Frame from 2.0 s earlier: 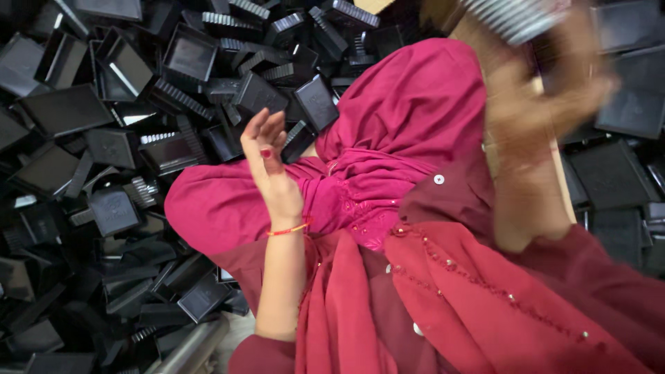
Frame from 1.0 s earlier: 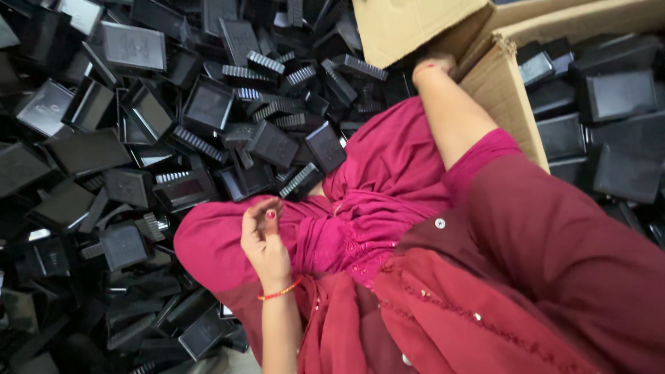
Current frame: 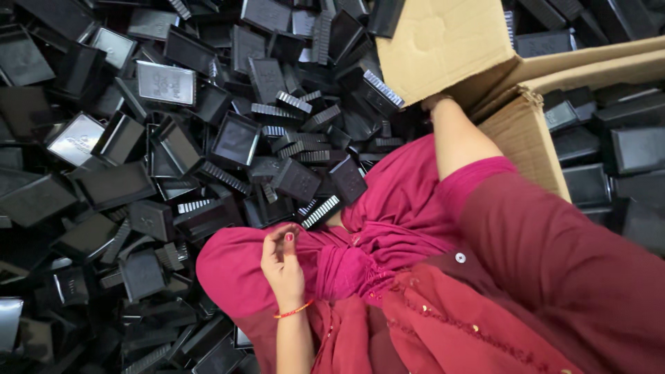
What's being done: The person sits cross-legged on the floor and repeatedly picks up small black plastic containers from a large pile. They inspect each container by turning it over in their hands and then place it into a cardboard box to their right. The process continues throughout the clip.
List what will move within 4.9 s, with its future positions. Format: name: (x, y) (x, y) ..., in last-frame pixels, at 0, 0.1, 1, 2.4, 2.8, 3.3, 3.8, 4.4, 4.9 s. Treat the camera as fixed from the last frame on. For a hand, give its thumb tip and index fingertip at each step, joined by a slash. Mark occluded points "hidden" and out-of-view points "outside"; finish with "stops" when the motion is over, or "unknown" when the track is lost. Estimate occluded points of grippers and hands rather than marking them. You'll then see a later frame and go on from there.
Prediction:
black plastic container lid: hidden hidden (344, 95) (394, 125) (397, 131) (399, 141) (377, 149) (361, 222) (371, 242)
black ribbed plastic container base: hidden hidden hidden hidden hidden hidden (234, 130) (342, 213) (343, 226)
left hand: (289, 235)/(292, 230) (286, 235)/(287, 230) (334, 227)/(301, 200) (321, 214)/(338, 179) (217, 150)/(228, 120) (349, 173)/(354, 161) (219, 139)/(220, 134) (327, 213)/(323, 181) (349, 246)/(332, 196)
right hand: (411, 92)/(420, 89) (411, 95)/(419, 91) (352, 108)/(353, 104) (413, 134)/(411, 109) (410, 134)/(414, 120) (412, 129)/(399, 119) (385, 143)/(387, 127) (368, 205)/(361, 182) (378, 262)/(362, 218)

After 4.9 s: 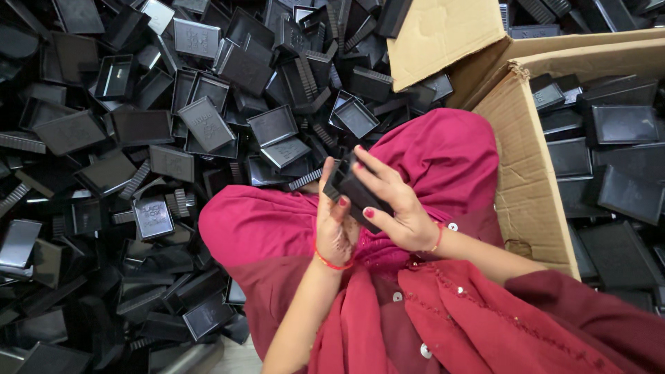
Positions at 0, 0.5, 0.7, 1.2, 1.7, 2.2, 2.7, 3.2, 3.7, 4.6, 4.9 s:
black plastic container lid: (362, 193) (358, 190) (351, 196) (338, 198) (484, 100) hidden hidden hidden hidden hidden hidden
black ribbed plastic container base: (339, 185) (336, 186) (334, 194) (335, 205) (483, 105) hidden hidden hidden hidden hidden hidden
black ribbed plastic container base: (341, 179) (341, 179) (341, 179) (341, 179) (341, 179) (341, 179) (343, 182) (323, 172) (315, 172) (337, 186) (337, 188)
black plastic container lid: hidden hidden hidden hidden hidden hidden hidden hidden (341, 89) (351, 170) (344, 181)
left hand: (342, 198)/(332, 160) (364, 212)/(332, 161) (357, 220)/(327, 168) (310, 201)/(305, 182) (307, 167)/(320, 148) (299, 187)/(304, 183) (339, 191)/(321, 172) (313, 194)/(315, 159) (287, 177)/(321, 160) (341, 195)/(324, 160) (341, 195)/(327, 164)
right hand: (367, 214)/(355, 169) (370, 215)/(350, 184) (367, 219)/(343, 191) (353, 223)/(338, 188) (488, 132)/(495, 98) (367, 160)/(365, 127) (354, 157)/(361, 150) (382, 139)/(374, 128) (359, 101)/(357, 93) (353, 185)/(346, 157) (347, 196)/(337, 170)

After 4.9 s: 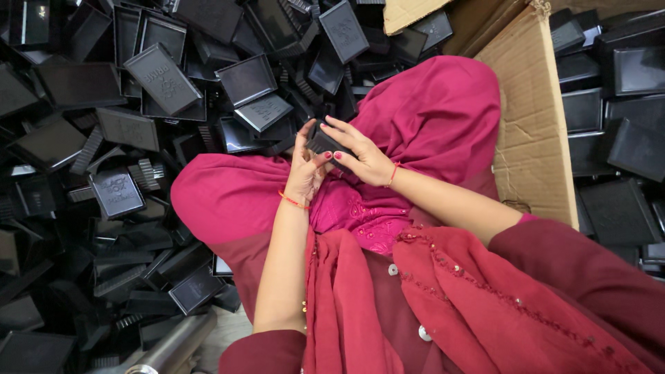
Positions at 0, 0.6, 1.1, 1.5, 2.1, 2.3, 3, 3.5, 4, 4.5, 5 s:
black ribbed plastic container base: (326, 148) (323, 154) (315, 162) hidden hidden hidden hidden hidden hidden hidden hidden
black plastic container lid: (332, 139) (326, 148) (316, 159) hidden hidden hidden hidden hidden hidden hidden hidden
black ribbed plastic container base: hidden hidden hidden hidden hidden (347, 89) (314, 156) (329, 150) (325, 149) (326, 146) (331, 153)
black plastic container lid: hidden hidden hidden hidden hidden hidden hidden (351, 62) (336, 133) (338, 142) (338, 146)
left hand: (329, 155)/(312, 120) (316, 149)/(305, 127) (266, 137)/(300, 131) (273, 131)/(303, 127) (275, 129)/(310, 126) (292, 126)/(319, 126) (286, 137)/(306, 127) (313, 137)/(319, 121) (316, 146)/(309, 115) (325, 154)/(313, 121) (328, 158)/(319, 126)
right hand: (337, 155)/(324, 126) (330, 179)/(320, 140) (330, 180)/(319, 144) (541, 71)/(571, 51) (341, 124)/(345, 111) (349, 116)/(358, 101) (359, 96)/(359, 95) (355, 53)/(355, 45) (346, 161)/(335, 134) (342, 160)/(330, 126) (338, 155)/(326, 126)

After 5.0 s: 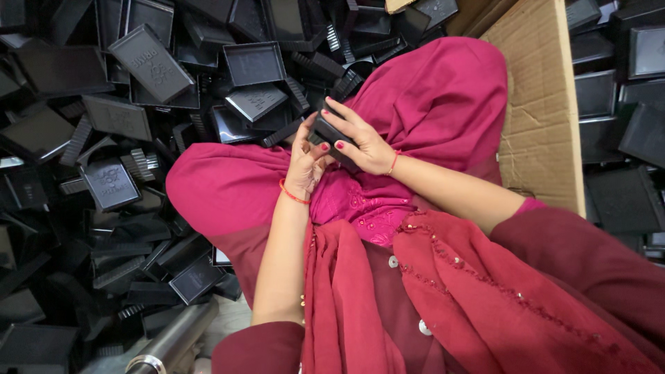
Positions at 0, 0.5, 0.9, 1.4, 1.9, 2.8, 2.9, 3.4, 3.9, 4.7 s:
black ribbed plastic container base: (330, 140) (328, 137) (316, 134) (323, 128) hidden hidden hidden hidden hidden hidden
black plastic container lid: (338, 133) (336, 130) (319, 126) (327, 124) hidden hidden hidden hidden hidden hidden
black ribbed plastic container base: hidden hidden hidden hidden hidden (341, 98) (330, 103) (300, 139) (317, 146) (324, 136)
black plastic container lid: hidden hidden hidden hidden hidden hidden hidden (336, 167) (332, 138) (341, 117)
left hand: (327, 145)/(317, 112) (326, 142)/(313, 110) (304, 127)/(304, 114) (266, 125)/(294, 113) (268, 121)/(301, 113) (279, 118)/(312, 112) (279, 118)/(314, 113) (261, 130)/(299, 99) (278, 122)/(310, 111) (315, 136)/(303, 110)
right hand: (338, 143)/(325, 112) (340, 144)/(324, 117) (333, 152)/(325, 120) (345, 142)/(333, 120) (452, 49)/(449, 29) (333, 73)/(336, 64) (320, 81)/(323, 72) (333, 167)/(324, 161) (343, 135)/(334, 125) (346, 133)/(335, 105)

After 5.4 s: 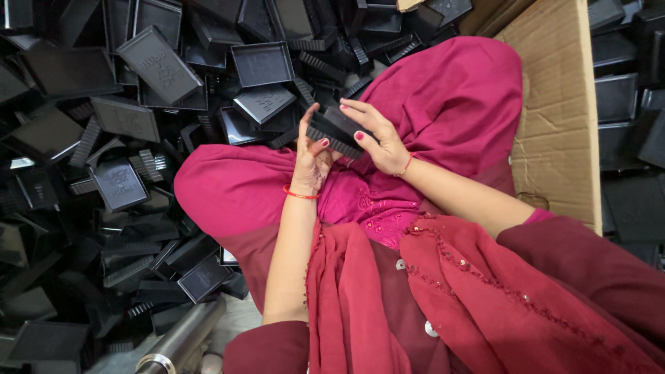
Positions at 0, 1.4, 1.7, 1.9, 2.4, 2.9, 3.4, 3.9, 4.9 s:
black ribbed plastic container base: (332, 138) (329, 115) hidden hidden hidden hidden hidden hidden hidden
black plastic container lid: (346, 123) (332, 110) hidden hidden hidden hidden hidden hidden hidden
black ribbed plastic container base: hidden hidden hidden hidden hidden (309, 116) (308, 117) (308, 101) (311, 82)
black ribbed plastic container base: hidden hidden hidden hidden hidden (318, 148) (325, 146) (313, 146) (332, 135)
black plastic container lid: hidden hidden hidden hidden hidden hidden hidden outside (350, 118)
left hand: (328, 142)/(314, 105) (282, 121)/(307, 112) (278, 119)/(307, 117) (280, 119)/(308, 118) (306, 118)/(327, 113) (292, 132)/(318, 110) (275, 133)/(321, 116) (277, 133)/(312, 106) (326, 132)/(319, 99)

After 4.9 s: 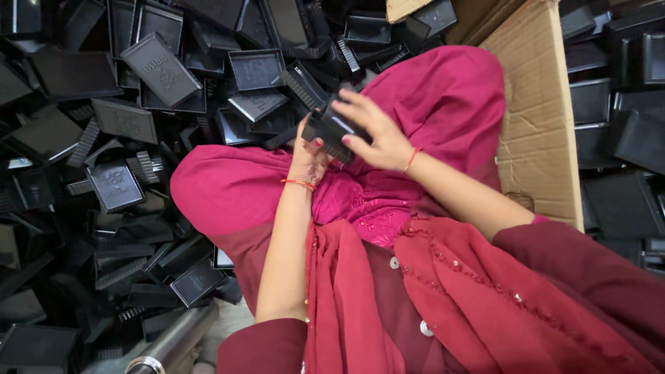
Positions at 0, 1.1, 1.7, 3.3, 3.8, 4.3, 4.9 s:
black plastic container lid: (343, 123) (327, 153) hidden hidden hidden hidden hidden
left hand: (320, 136)/(313, 106) (280, 122)/(309, 118) (274, 120)/(308, 117) (337, 126)/(291, 94) (326, 121)/(295, 98) (285, 122)/(321, 112) (298, 135)/(316, 114)
right hand: (349, 139)/(338, 105) (344, 165)/(330, 137) (478, 43)/(483, 21) (277, 26)/(275, 35) (354, 86)/(362, 62) (331, 155)/(327, 140) (414, 9)/outside

